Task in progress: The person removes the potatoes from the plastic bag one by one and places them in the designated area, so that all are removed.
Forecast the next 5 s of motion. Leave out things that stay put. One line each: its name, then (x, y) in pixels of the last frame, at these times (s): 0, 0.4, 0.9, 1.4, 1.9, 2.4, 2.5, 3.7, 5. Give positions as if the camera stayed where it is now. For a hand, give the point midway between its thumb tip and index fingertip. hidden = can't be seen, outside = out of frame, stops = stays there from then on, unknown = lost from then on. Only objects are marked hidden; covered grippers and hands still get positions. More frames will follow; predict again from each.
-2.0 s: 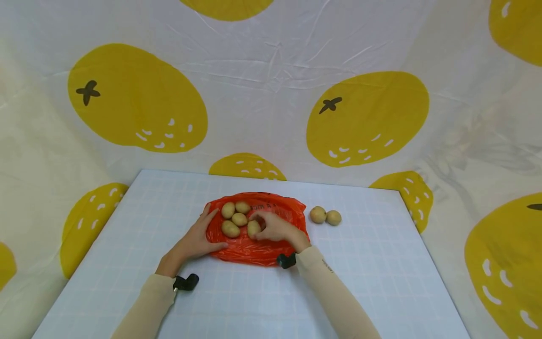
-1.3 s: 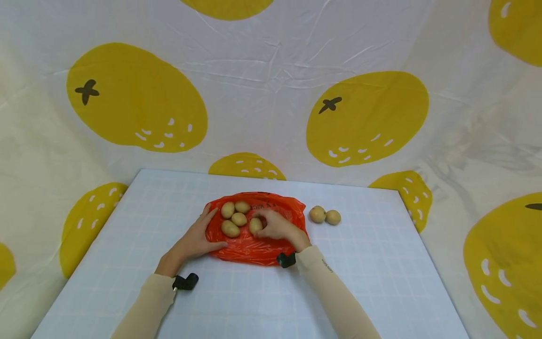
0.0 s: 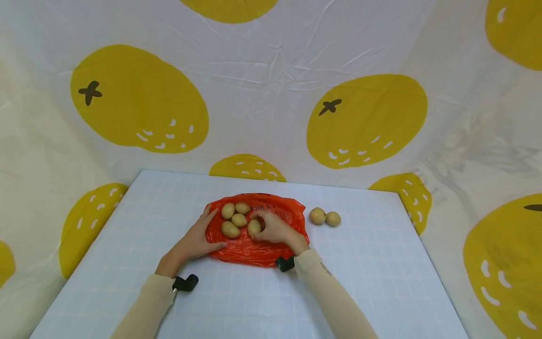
oval yellow potato: (254, 228) (254, 226) (255, 223) (258, 216) (263, 210) (268, 206) (269, 205) (285, 194) (301, 191)
right hand: (249, 230) (249, 228) (252, 225) (254, 218) (260, 213) (265, 209) (267, 208) (284, 196) (300, 193)

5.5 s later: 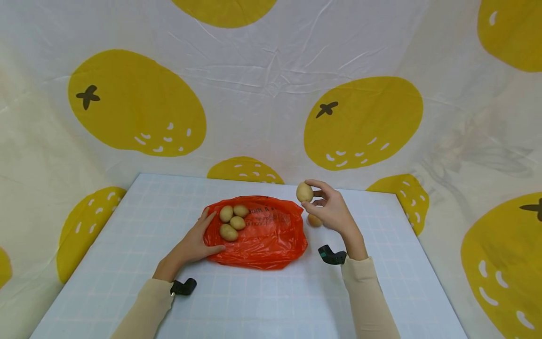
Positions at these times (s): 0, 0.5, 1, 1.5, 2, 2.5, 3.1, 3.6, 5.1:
oval yellow potato: (304, 193) (310, 194) (314, 196) (318, 196) (324, 198) (330, 202) (340, 209) (346, 214) (350, 218)
right hand: (303, 194) (309, 194) (314, 196) (318, 197) (323, 199) (330, 202) (339, 210) (346, 214) (351, 219)

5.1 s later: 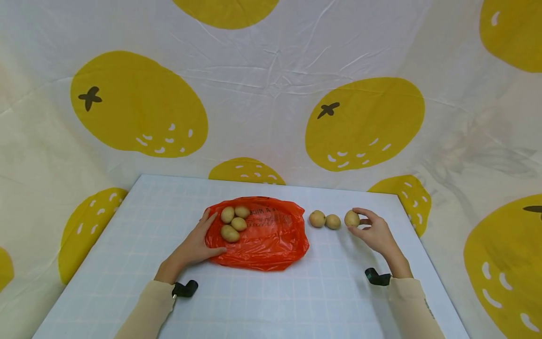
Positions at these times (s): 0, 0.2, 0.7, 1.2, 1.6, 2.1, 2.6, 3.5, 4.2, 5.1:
right hand: (352, 220) (352, 220) (351, 221) (350, 223) (349, 223) (347, 223) (349, 223) (353, 216) (340, 205) (314, 196)

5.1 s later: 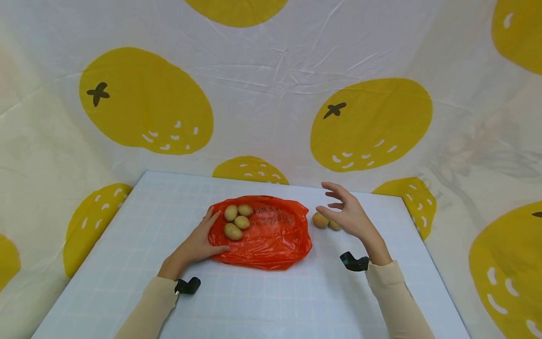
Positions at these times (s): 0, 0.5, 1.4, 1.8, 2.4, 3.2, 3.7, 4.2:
right hand: (318, 196) (300, 194) (263, 211) (259, 210) (249, 213) (244, 211) stops

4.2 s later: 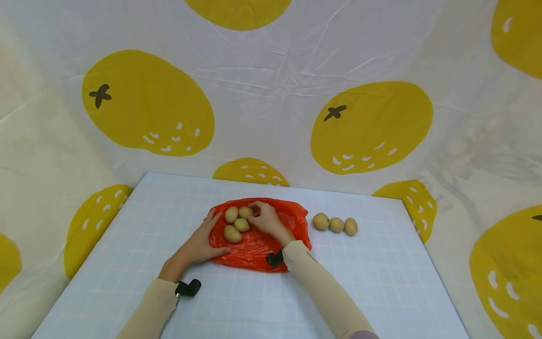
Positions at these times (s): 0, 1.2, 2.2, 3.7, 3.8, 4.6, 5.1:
small yellow potato: (246, 213) (252, 217) (255, 220) (261, 203) (262, 201) (284, 190) (297, 189)
right hand: (245, 213) (251, 218) (252, 221) (258, 204) (260, 201) (283, 190) (296, 188)

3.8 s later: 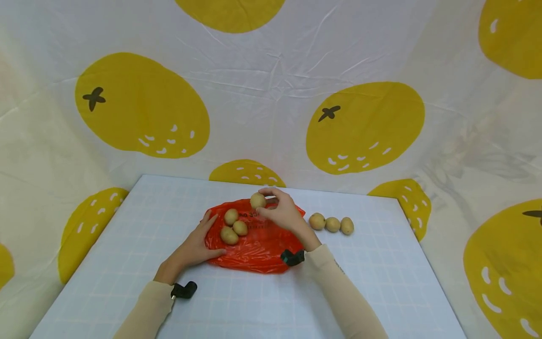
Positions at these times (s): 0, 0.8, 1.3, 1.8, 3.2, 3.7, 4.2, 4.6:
small yellow potato: (257, 202) (279, 190) (292, 189) (305, 190) (326, 201) (339, 206) (350, 211) (357, 213)
right hand: (256, 202) (279, 191) (292, 189) (305, 190) (327, 201) (341, 205) (352, 210) (359, 212)

